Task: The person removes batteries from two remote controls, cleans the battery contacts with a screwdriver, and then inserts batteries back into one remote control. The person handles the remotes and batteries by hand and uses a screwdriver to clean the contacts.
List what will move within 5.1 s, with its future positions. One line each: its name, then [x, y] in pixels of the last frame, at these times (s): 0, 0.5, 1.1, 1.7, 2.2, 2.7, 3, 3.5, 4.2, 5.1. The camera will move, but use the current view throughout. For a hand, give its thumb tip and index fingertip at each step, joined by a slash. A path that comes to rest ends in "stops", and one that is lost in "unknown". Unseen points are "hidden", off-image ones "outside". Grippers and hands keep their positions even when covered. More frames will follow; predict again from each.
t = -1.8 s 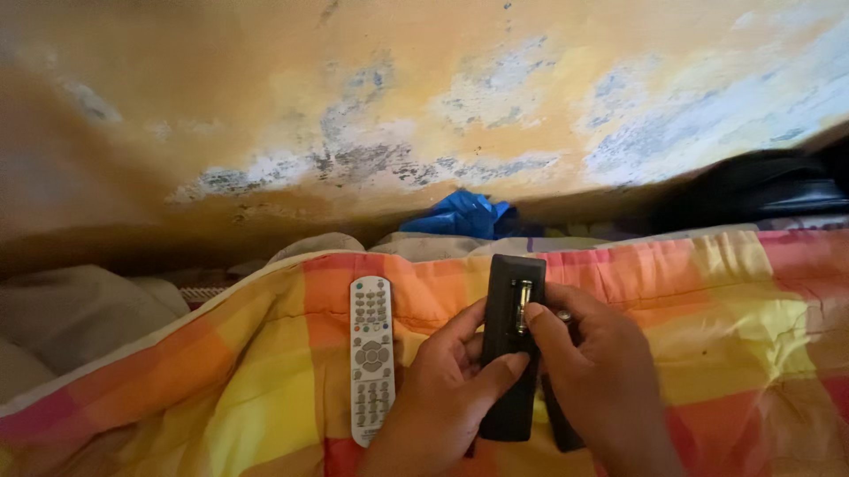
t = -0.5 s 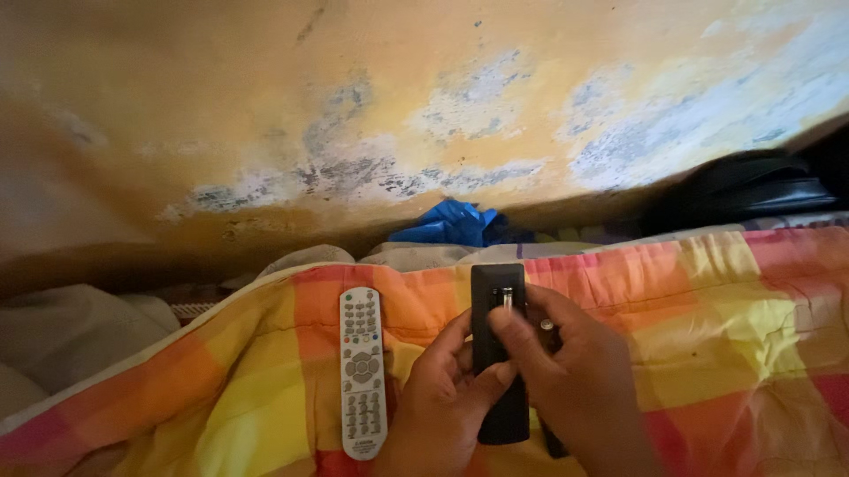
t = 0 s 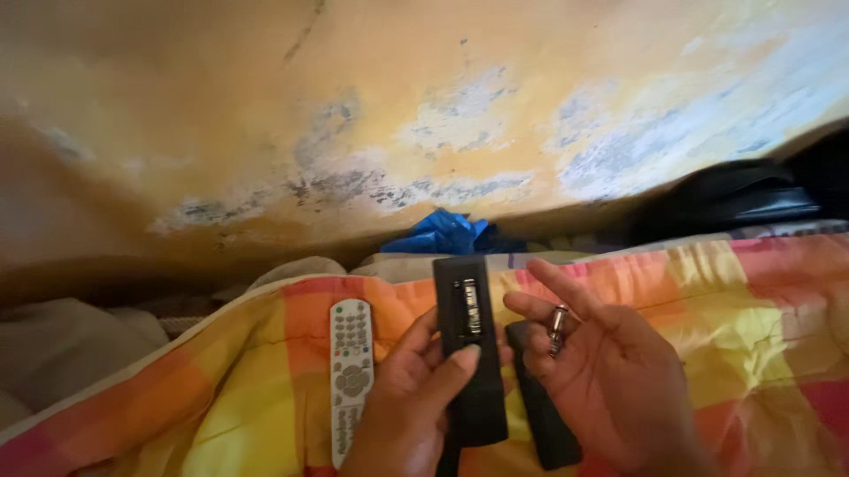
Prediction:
black remote with coloured buttons: [471, 352] [472, 355] [474, 358] [471, 364] [485, 366] [491, 371] [498, 371] [496, 368] [472, 366] [453, 381]
black and silver battery: [472, 307] [474, 308] [467, 306] [469, 310] [484, 318] [496, 324] [501, 316] [498, 314] [477, 323] [454, 340]
black and silver battery: [557, 330] [569, 304] [502, 309] [458, 322] [474, 324] [483, 331] [488, 319] [485, 316] [465, 325] [442, 334]
left hand: [474, 349]/[473, 299] [454, 335]/[474, 303] [449, 329]/[470, 306] [454, 340]/[465, 300] [460, 345]/[467, 312] [471, 356]/[479, 307] [479, 356]/[480, 305] [477, 356]/[478, 299] [452, 339]/[448, 293] [432, 325]/[444, 305]
right hand: [596, 304]/[535, 266] [592, 290]/[559, 283] [520, 335]/[524, 309] [474, 352]/[480, 326] [486, 363]/[498, 353] [502, 349]/[520, 327] [497, 331]/[506, 307] [489, 330]/[498, 310] [505, 320]/[493, 313] [479, 340]/[471, 329]

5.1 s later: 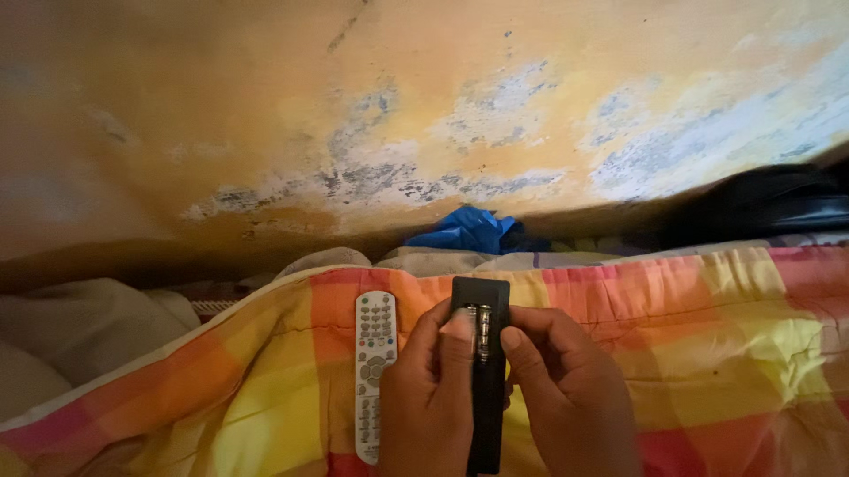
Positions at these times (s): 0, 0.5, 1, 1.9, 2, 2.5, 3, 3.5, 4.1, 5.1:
black remote with coloured buttons: [483, 374] [511, 367] [519, 370] [517, 367] [521, 368] [514, 361] [499, 346] [520, 331] [525, 326] [508, 334]
black and silver battery: [484, 333] [516, 322] [523, 313] [519, 322] [525, 312] [518, 323] [479, 299] [490, 336] [493, 336] hidden
black and silver battery: [472, 326] [504, 325] [510, 315] [509, 329] [512, 314] [506, 327] [469, 306] [491, 349] [497, 349] hidden
left hand: [465, 317]/[476, 297] [480, 333]/[489, 293] [497, 341]/[501, 303] [493, 344]/[493, 301] [495, 347]/[491, 303] [492, 343]/[490, 301] [456, 323]/[455, 286] [474, 340]/[471, 296] [484, 336]/[486, 318] [473, 349]/[471, 320]
right hand: [510, 334]/[501, 323] [527, 326]/[523, 306] [523, 326]/[523, 313] [525, 319]/[527, 309] [520, 323]/[526, 318] [541, 303]/[527, 315] [542, 313]/[512, 306] [588, 293]/[582, 277] [582, 300]/[581, 267] [567, 306]/[571, 251]

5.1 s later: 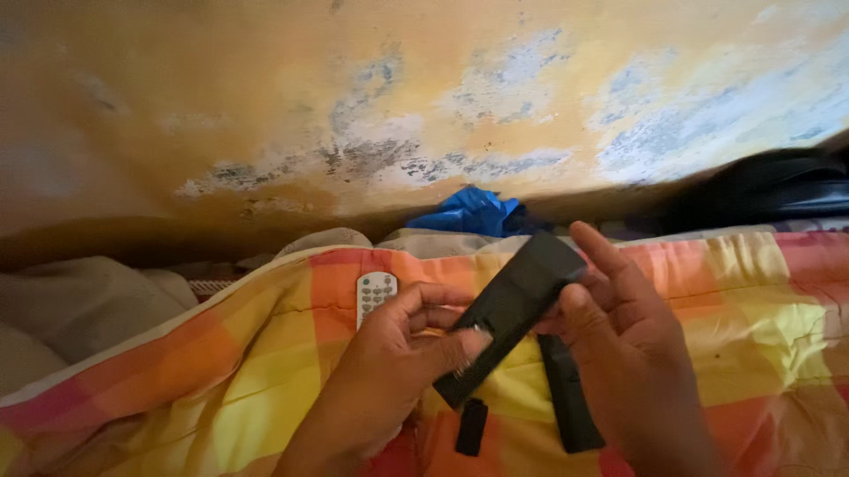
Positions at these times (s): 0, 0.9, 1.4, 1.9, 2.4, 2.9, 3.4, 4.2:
black remote with coloured buttons: [511, 318] [424, 263] [435, 272] [486, 285] [499, 297] [499, 298] [485, 284] [502, 290]
black and silver battery: hidden [432, 302] [444, 310] [481, 328] [490, 337] hidden hidden hidden
black and silver battery: hidden [444, 298] [455, 306] [492, 328] hidden hidden hidden hidden
black battery cover: [471, 427] [456, 436] [523, 321] [526, 311] [506, 336] [498, 336] [483, 325] [496, 328]
left hand: [476, 333]/[473, 304] [401, 279]/[416, 258] [430, 319]/[427, 256] [478, 365]/[475, 270] [486, 384]/[491, 278] [481, 395]/[484, 280] [485, 331]/[482, 273] [491, 326]/[495, 272]
right hand: [572, 290]/[576, 236] [457, 427]/[460, 384] [556, 321]/[541, 299] [566, 309]/[566, 288] [544, 321]/[534, 301] [530, 324]/[522, 306] [511, 329]/[509, 285] [514, 315]/[502, 289]

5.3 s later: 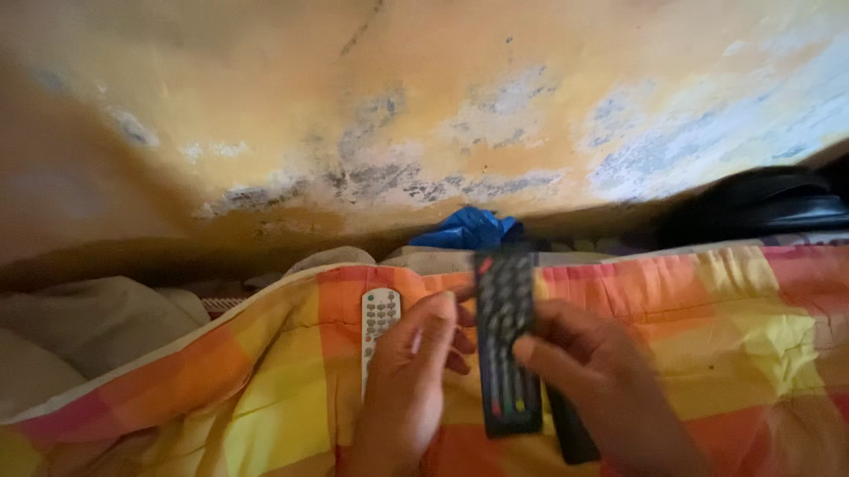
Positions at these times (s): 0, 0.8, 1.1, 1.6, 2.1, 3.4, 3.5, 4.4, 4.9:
black remote with coloured buttons: [508, 342] [459, 360] [506, 315] [563, 352] [574, 358] [485, 290] [483, 291] [483, 287] [526, 325]
left hand: [450, 305]/[479, 296] [421, 292]/[443, 307] [465, 327]/[507, 321] [531, 374]/[545, 359] [535, 373]/[554, 363] [472, 320]/[490, 293] [472, 320]/[490, 295] [473, 320]/[486, 295] [508, 356]/[517, 330]
right hand: [522, 346]/[507, 332] [474, 368]/[474, 343] [522, 329]/[508, 309] [593, 291]/[565, 305] [602, 293]/[576, 301] [512, 354]/[494, 313] [510, 353]/[493, 312] [491, 353]/[490, 317] [550, 321]/[532, 308]

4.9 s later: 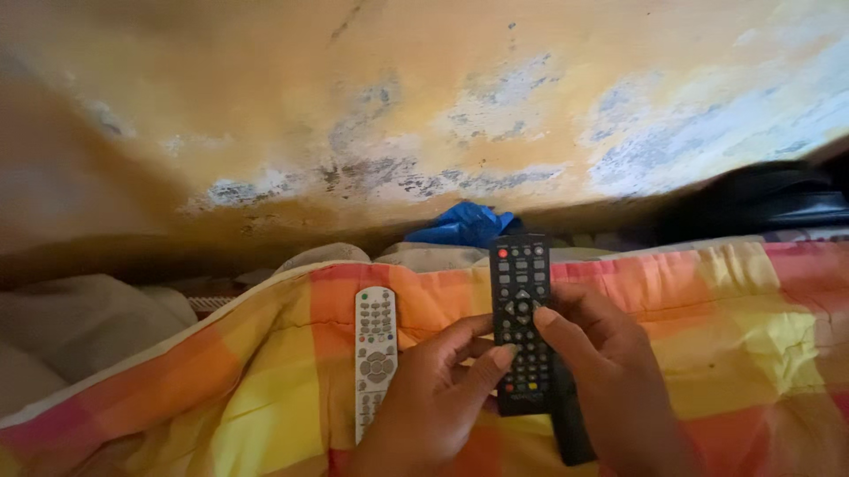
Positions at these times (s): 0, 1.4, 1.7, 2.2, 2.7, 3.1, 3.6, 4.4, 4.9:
black remote with coloured buttons: [523, 325] [482, 349] [444, 370] [424, 315] stops
slim black remote: [568, 411] [568, 411] [568, 411] [560, 382] [560, 357] [566, 292] [512, 271] [510, 263] [504, 262]
black battery cover of slim remote: hidden hidden hidden hidden hidden [550, 341] [510, 320] [506, 313] [505, 305]
left hand: [505, 354]/[513, 327] [338, 275]/[398, 263] [364, 277]/[418, 266] [381, 281]/[432, 271] [402, 274]/[440, 266] [516, 326]/[540, 293] [459, 303]/[504, 267] [454, 305]/[485, 262] [454, 303]/[486, 258]
right hand: [547, 318]/[529, 305] [485, 331]/[500, 312] [453, 359]/[466, 351] [542, 343]/[570, 331] [531, 352]/[570, 307] [535, 295]/[608, 262] [534, 308]/[537, 268] [529, 329]/[542, 319] [504, 330]/[531, 274]

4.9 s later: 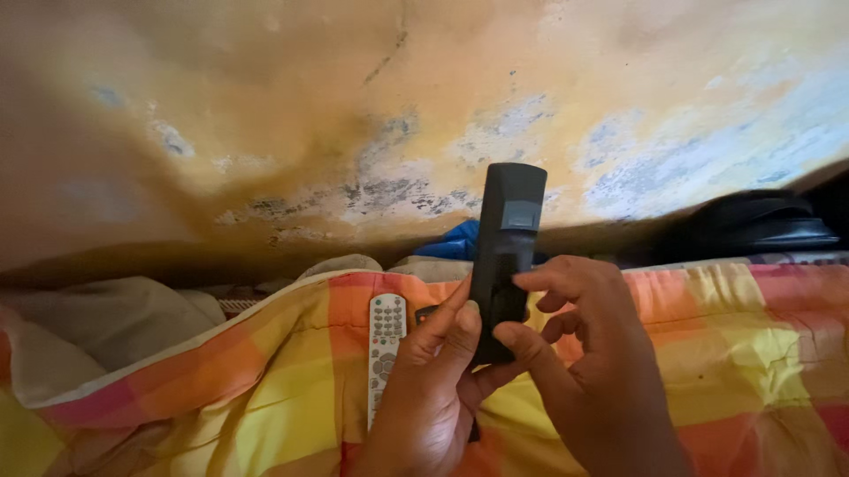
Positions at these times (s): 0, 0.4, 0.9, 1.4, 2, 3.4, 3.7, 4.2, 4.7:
slim black remote: [505, 262] [470, 259] [473, 252] [482, 251] [516, 272] [506, 279] [518, 278] [492, 271] [500, 272]
black battery cover of slim remote: [507, 305] [558, 306] [520, 377] [516, 391] stops
green battery: hidden [484, 302] [488, 304] [500, 310] [527, 332] [524, 329] [530, 335] [542, 353] [552, 368]
left hand: [463, 307]/[491, 271] [433, 294]/[475, 266] [433, 297]/[476, 255] [446, 302]/[490, 255] [477, 314]/[511, 280] [473, 325]/[490, 284] [485, 322]/[505, 280] [454, 308]/[489, 275] [462, 316]/[490, 280]
right hand: [507, 332]/[530, 283] [597, 302]/[611, 281] [532, 349]/[527, 341] [557, 309]/[558, 296] [552, 318]/[551, 297] [539, 334]/[554, 318] [545, 323]/[562, 317] [542, 356]/[552, 345] [566, 307]/[571, 300]

